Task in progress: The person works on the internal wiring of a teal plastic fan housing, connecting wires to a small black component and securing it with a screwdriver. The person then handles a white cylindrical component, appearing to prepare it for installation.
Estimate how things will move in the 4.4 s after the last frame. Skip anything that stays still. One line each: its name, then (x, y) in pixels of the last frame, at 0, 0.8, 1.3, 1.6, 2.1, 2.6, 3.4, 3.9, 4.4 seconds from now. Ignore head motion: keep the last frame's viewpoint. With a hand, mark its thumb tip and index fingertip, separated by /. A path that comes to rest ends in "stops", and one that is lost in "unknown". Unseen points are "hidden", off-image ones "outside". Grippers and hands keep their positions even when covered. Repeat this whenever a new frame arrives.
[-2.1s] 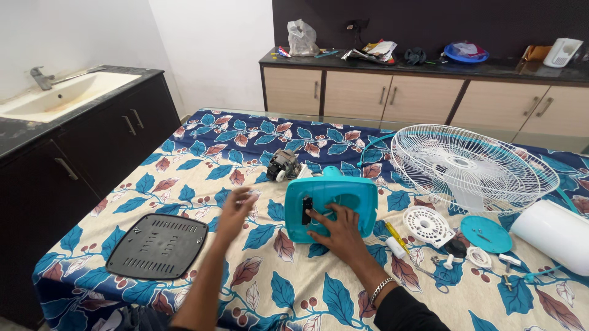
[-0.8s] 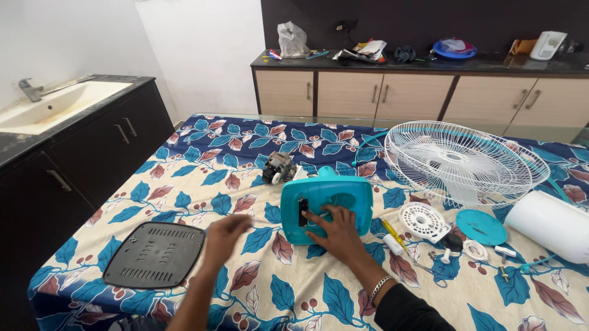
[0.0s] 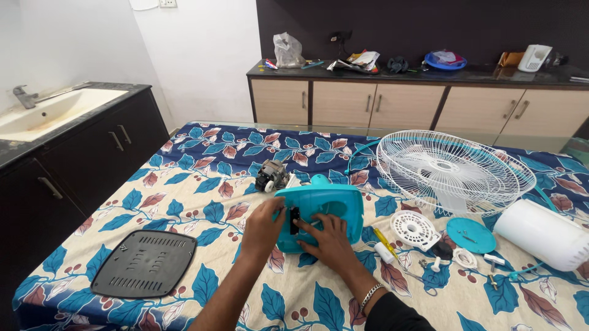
left hand: (285, 209)/(282, 198) (292, 213)/(289, 205) (292, 212)/(291, 206) (292, 211)/(290, 198) (293, 211)/(292, 194) (290, 212)/(294, 207) (292, 211)/(294, 203) (289, 213)/(293, 205) (292, 209)/(296, 194)

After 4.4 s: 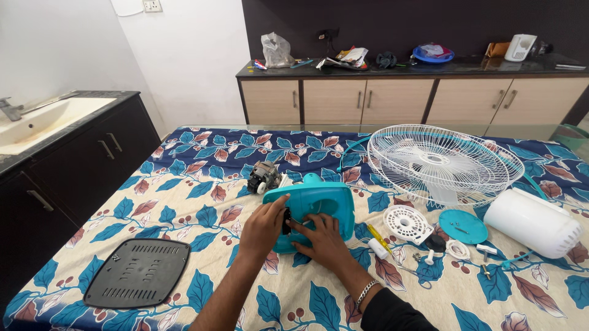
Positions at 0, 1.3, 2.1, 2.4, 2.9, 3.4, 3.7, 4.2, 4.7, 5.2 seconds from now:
yellow screwdriver: (378, 238) (378, 238) (378, 238) (375, 236) (371, 234) (370, 230) (371, 214) (329, 222) (299, 235) (299, 233)
left hand: (284, 210)/(287, 194) (285, 210)/(277, 198) (278, 216)/(264, 202) (279, 219)/(260, 202) (283, 225)/(277, 215) (285, 225)/(278, 215) (285, 226)/(269, 211) (292, 218)/(288, 203) stops
right hand: (294, 246)/(290, 225) (294, 247)/(290, 225) (297, 243)/(302, 220) (362, 203)/(369, 199) (369, 230)/(379, 222) (364, 233)/(373, 228) (365, 206)/(373, 207) (327, 230)/(323, 216) (297, 241)/(296, 231) (295, 237)/(297, 228)

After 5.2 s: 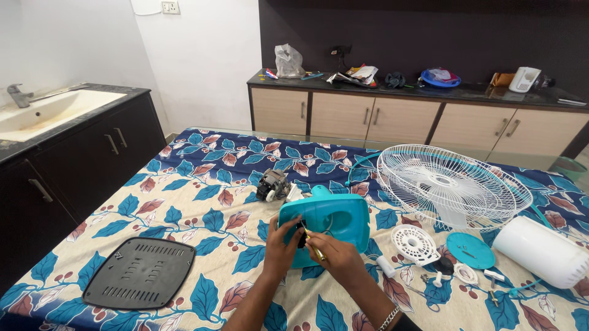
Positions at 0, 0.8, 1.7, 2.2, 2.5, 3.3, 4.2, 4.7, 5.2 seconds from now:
yellow screwdriver: (313, 245) (303, 233) (304, 234) (302, 234) (303, 230) (303, 235) (309, 234) (303, 236) (302, 234)
right hand: (308, 249)/(311, 240) (301, 253)/(292, 246) (304, 261)/(290, 252) (302, 258)/(291, 250) (307, 252)/(295, 244) (302, 259)/(291, 250) (311, 254)/(297, 247) (308, 262)/(298, 258) (305, 260)/(292, 253)

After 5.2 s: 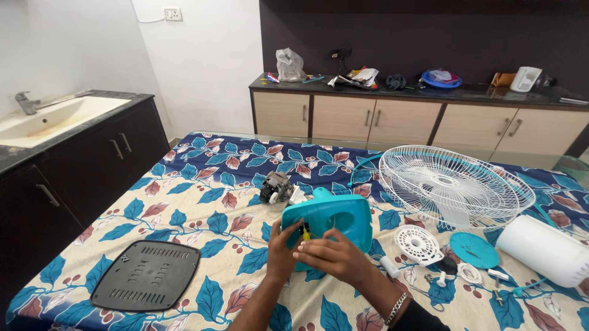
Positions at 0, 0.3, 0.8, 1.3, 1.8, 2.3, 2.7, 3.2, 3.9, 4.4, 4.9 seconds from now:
yellow screwdriver: (306, 235) (305, 236) (304, 235) (306, 237) (305, 236) (306, 240) (321, 239) (321, 271) (322, 276) (321, 275) (319, 282)
left hand: (304, 239)/(301, 220) (302, 242)/(302, 220) (304, 241)/(301, 220) (303, 239)/(300, 219) (301, 243)/(302, 221) (302, 240)/(301, 221) (304, 237)/(302, 221) (241, 229)/(239, 225) (188, 273)/(194, 264) (187, 273)/(189, 269) (202, 270)/(200, 272)
right hand: (309, 261)/(295, 255) (309, 261)/(295, 254) (308, 260)/(298, 255) (311, 265)/(301, 258) (304, 256)/(303, 251) (302, 252)/(307, 248) (317, 245)/(325, 235) (316, 276)/(320, 266) (317, 281)/(322, 273) (317, 282)/(320, 272) (317, 286)/(319, 279)

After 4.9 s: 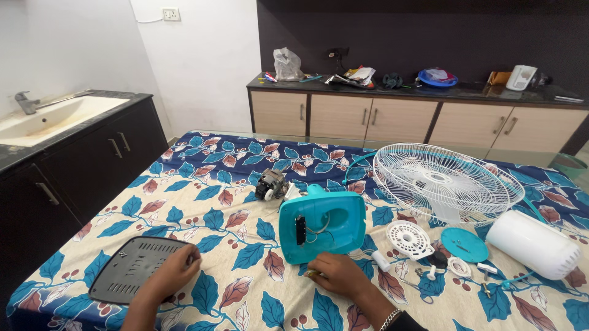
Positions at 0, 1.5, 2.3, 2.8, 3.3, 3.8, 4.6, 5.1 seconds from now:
yellow screwdriver: (311, 273) (352, 247) (408, 254) (409, 260) (409, 266) (409, 273) stops
small white cylindrical capacitor: (380, 261) (380, 261) (380, 261) (380, 261) (375, 258) (334, 269) (331, 282) (331, 284)
left hand: (198, 263)/(196, 265) (253, 252)/(250, 249) (283, 240)/(275, 224) (282, 238)/(274, 232) (327, 272)/(324, 267) (311, 254)/(313, 247) stops
right hand: (309, 278)/(312, 271) (337, 244)/(342, 239) (399, 249)/(401, 236) (386, 248)/(388, 241) (365, 256)/(366, 251) (326, 254)/(328, 251) (322, 256)/(322, 255) (320, 259)/(318, 257)

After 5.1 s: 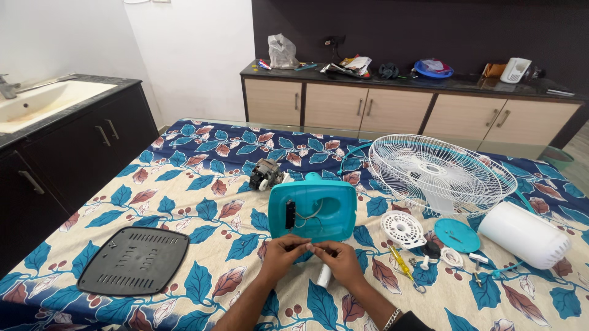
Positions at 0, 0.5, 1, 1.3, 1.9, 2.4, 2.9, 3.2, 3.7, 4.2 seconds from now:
small white cylindrical capacitor: (325, 275) (326, 275) (327, 278) (328, 279) (339, 280) (340, 283) (337, 279) (341, 277) (342, 272) (342, 267)
left hand: (308, 248)/(310, 241) (309, 247)/(311, 242) (310, 249)/(313, 244) (309, 250)/(313, 238) (310, 252)/(315, 250) (311, 254)/(317, 254) (315, 247)/(319, 239) (314, 250)/(312, 239) (309, 248)/(312, 248) (308, 236)/(312, 225)
right hand: (313, 250)/(311, 249) (315, 250)/(311, 248) (316, 251)/(311, 251) (318, 251)/(313, 253) (317, 254)/(312, 256) (322, 257)/(316, 264) (323, 248)/(316, 254) (324, 246)/(323, 243) (318, 252)/(315, 252) (327, 241)/(322, 241)

